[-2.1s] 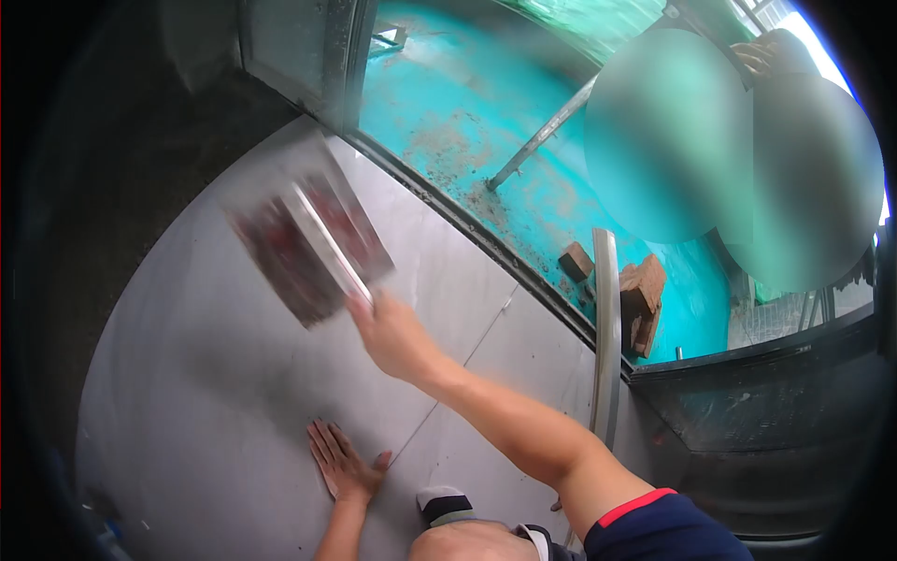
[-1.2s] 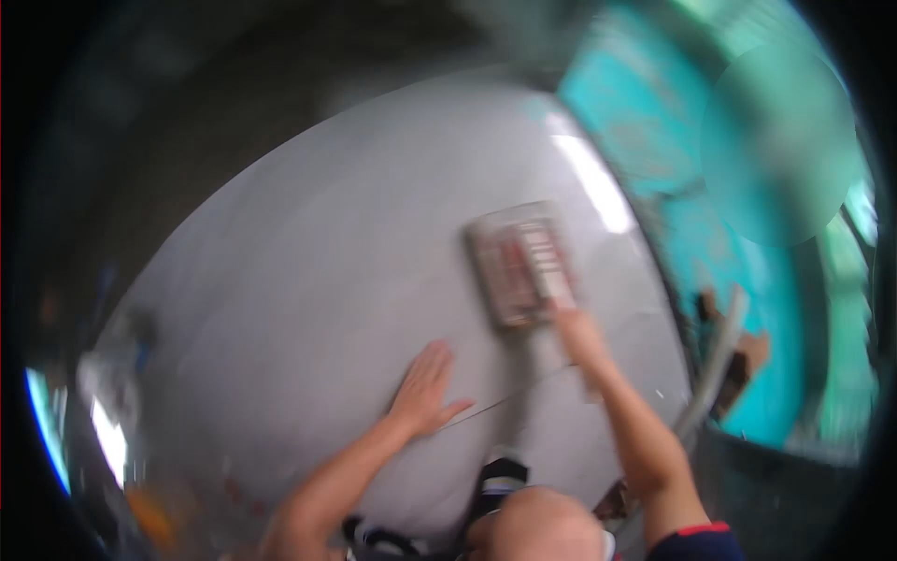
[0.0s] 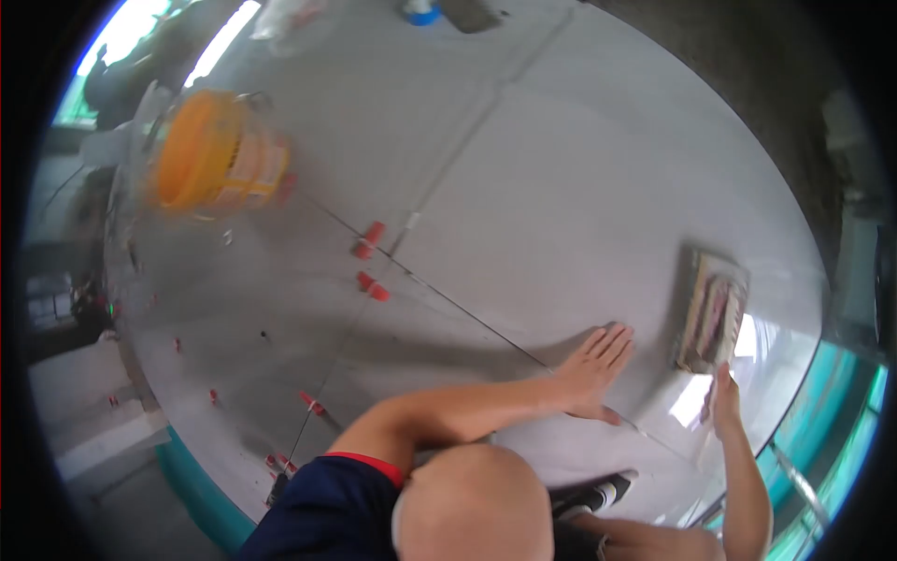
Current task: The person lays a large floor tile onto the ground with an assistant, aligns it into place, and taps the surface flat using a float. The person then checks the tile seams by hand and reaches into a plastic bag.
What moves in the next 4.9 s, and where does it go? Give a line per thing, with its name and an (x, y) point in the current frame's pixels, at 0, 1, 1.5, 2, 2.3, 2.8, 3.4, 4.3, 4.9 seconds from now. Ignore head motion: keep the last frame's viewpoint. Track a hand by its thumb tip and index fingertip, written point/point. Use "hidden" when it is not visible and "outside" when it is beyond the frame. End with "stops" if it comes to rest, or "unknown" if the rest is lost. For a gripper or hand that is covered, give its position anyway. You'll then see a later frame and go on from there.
red rubber tile float with white handle: (712, 314) (664, 95) (633, 249) (828, 143) (679, 151) (659, 99) (642, 35) (771, 240) (804, 296)
right hand: (727, 362)/(714, 387) (726, 200)/(706, 244) (662, 293)/(652, 330) (849, 215)/(826, 229) (704, 186)/(698, 221) (699, 127)/(695, 160) (695, 58)/(695, 93) (782, 266)/(761, 291) (815, 320)/(798, 331)

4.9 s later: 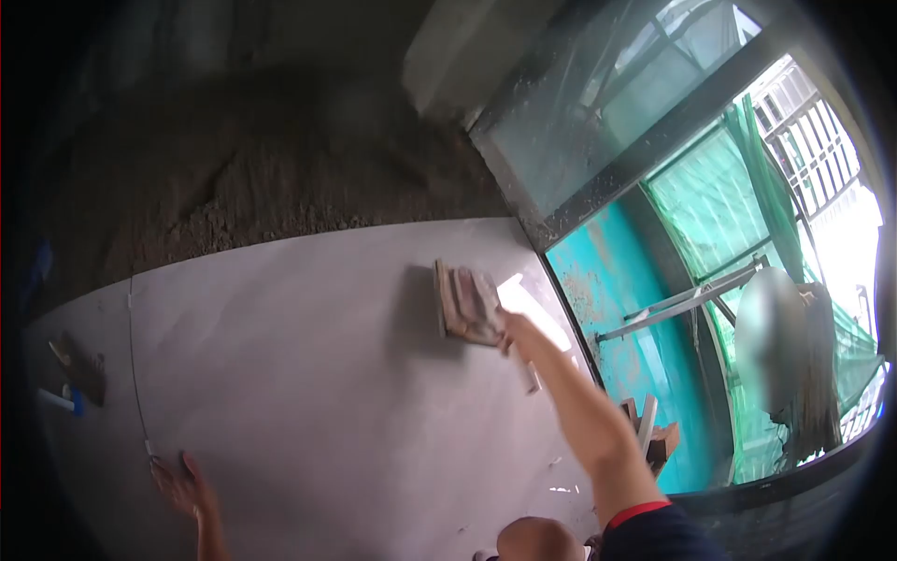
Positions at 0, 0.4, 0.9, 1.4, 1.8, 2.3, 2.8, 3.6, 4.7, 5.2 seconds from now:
red rubber tile float with white handle: (469, 304) (478, 357) (545, 355) (564, 396) (545, 405) (574, 301) (383, 461) (315, 512) (237, 518) (337, 355)
left hand: (183, 456)/(152, 459) (185, 451)/(151, 457) (258, 541)/(225, 530) (273, 554)/(238, 542) (264, 549)/(232, 540) (280, 557)/(242, 551) (279, 560)/(240, 553) outside outside (199, 483)/(169, 485)
right hand: (499, 306)/(494, 332) (494, 379)/(493, 406) (578, 370)/(566, 402) (591, 405)/(579, 431) (564, 421)/(553, 443) (622, 357)/(608, 353) (452, 463)/(469, 475) (363, 511)/(380, 502) (270, 527)/(299, 519) (389, 367)/(398, 387)

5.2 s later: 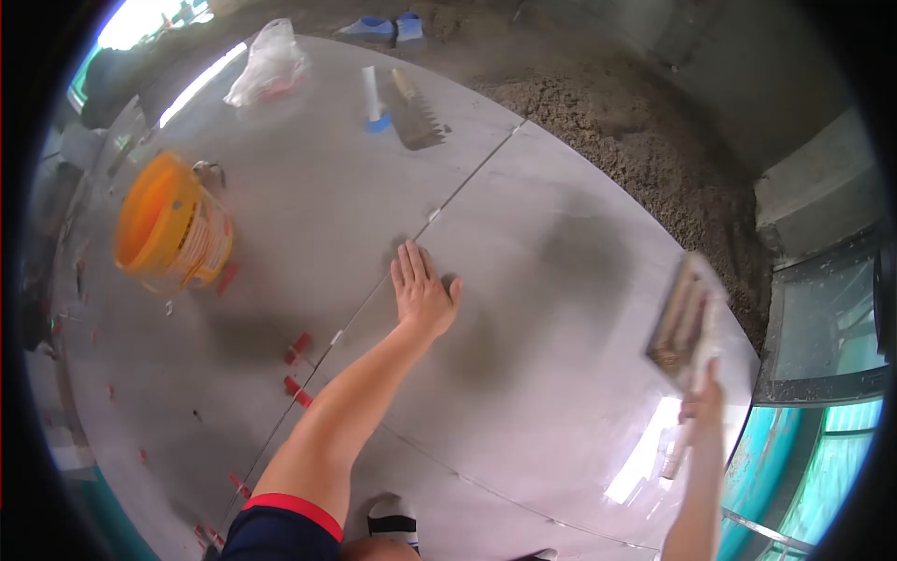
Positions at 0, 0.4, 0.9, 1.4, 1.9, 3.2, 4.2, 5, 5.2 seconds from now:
red rubber tile float with white handle: (685, 321) (612, 274) (585, 218) (571, 200) (680, 308) (828, 375) (765, 394) (700, 503) (707, 505)
left hand: (454, 281)/(417, 252) (471, 247)/(426, 227) unknown
right hand: (714, 357)/(691, 378) (637, 302)/(628, 321) (614, 244)/(607, 270) (598, 221)/(592, 251) (690, 332)/(666, 355) (811, 414)/(793, 421) (766, 418)/(745, 430) (691, 521)/(668, 527) (699, 522)/(677, 530)

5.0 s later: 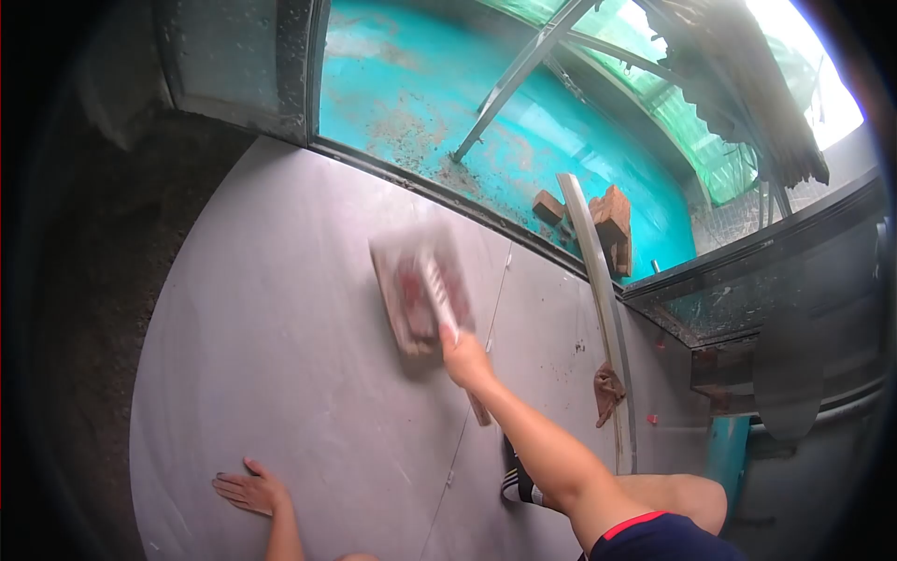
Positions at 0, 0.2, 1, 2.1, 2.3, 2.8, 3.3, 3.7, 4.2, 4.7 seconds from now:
red rubber tile float with white handle: (423, 290) (426, 289) (261, 153) (256, 421) (278, 468) (185, 487) outside outside outside outside
left hand: (245, 460)/(217, 478) (244, 459)/(216, 477) (245, 461)/(216, 478) (282, 497)/(248, 494) outside/(315, 559) outside outside stops
right hand: (449, 317)/(456, 341) (452, 307)/(461, 340) (308, 237)/(326, 268) (284, 429)/(319, 430) (299, 462)/(334, 457) (255, 501)/(267, 469) outside outside outside outside

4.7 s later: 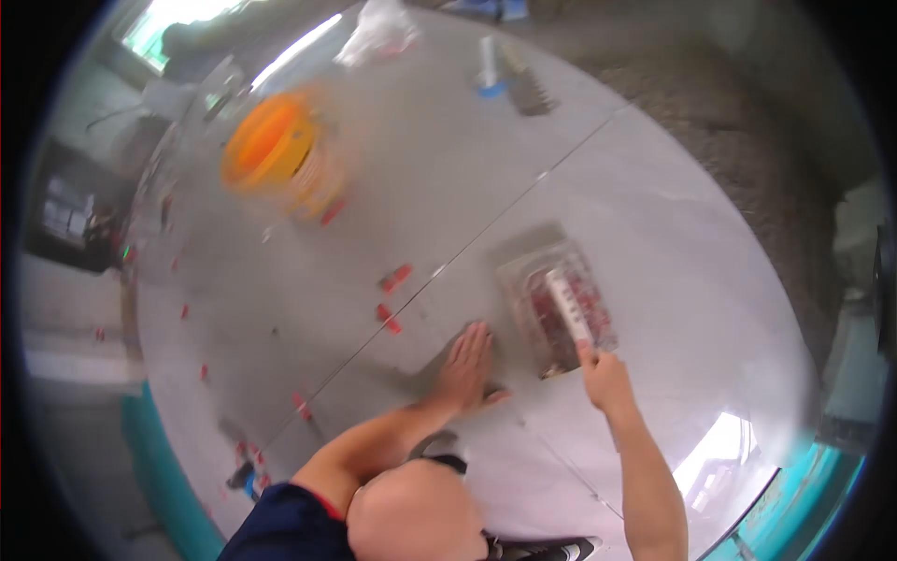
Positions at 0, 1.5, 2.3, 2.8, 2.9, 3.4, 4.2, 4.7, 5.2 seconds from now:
red rubber tile float with white handle: (555, 306) (694, 460) (798, 411) (726, 277) (739, 232) (691, 169) (661, 171) (659, 177) (718, 174)
left hand: (508, 393)/(485, 335) (579, 407)/(602, 354) (556, 219)/(521, 188) (570, 202)/(529, 179) stops
right hand: (584, 347)/(591, 374) (690, 492)/(662, 510) (797, 477)/(775, 481) (745, 310)/(727, 337) (773, 267)/(757, 300) (726, 190)/(716, 227) (703, 200)/(692, 236) (687, 220)/(680, 254) (732, 222)/(717, 253)

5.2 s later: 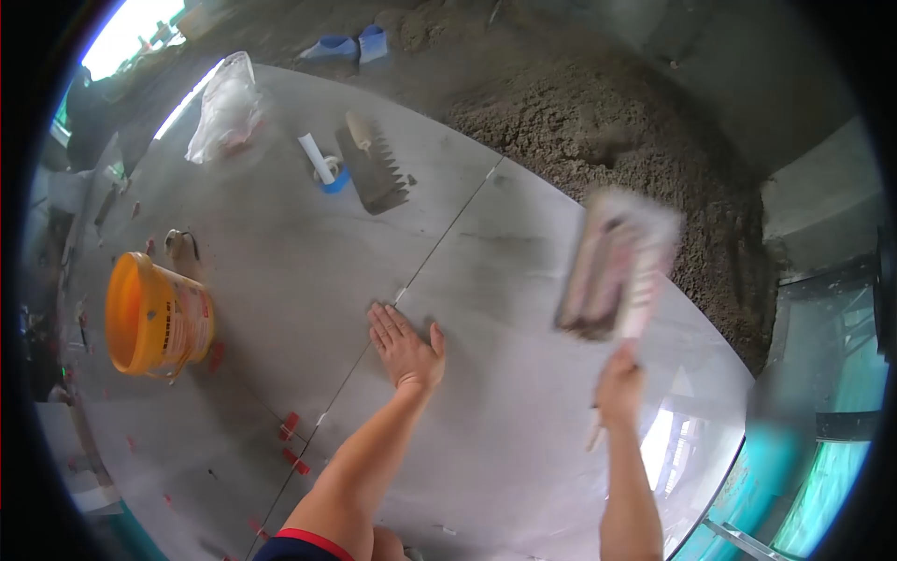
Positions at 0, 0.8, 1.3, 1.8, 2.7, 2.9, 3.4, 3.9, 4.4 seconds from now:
red rubber tile float with white handle: (617, 266) (748, 321) (759, 401) (744, 433) (645, 346) (665, 294) (581, 236) (538, 227) (522, 255)
right hand: (632, 335)/(612, 366) (762, 376)/(736, 399) (769, 430)/(749, 444) (753, 440)/(736, 451) (665, 380)/(650, 406) (697, 342)/(680, 380) (626, 272)/(618, 313) (589, 254)/(584, 299) (576, 278)/(572, 321)

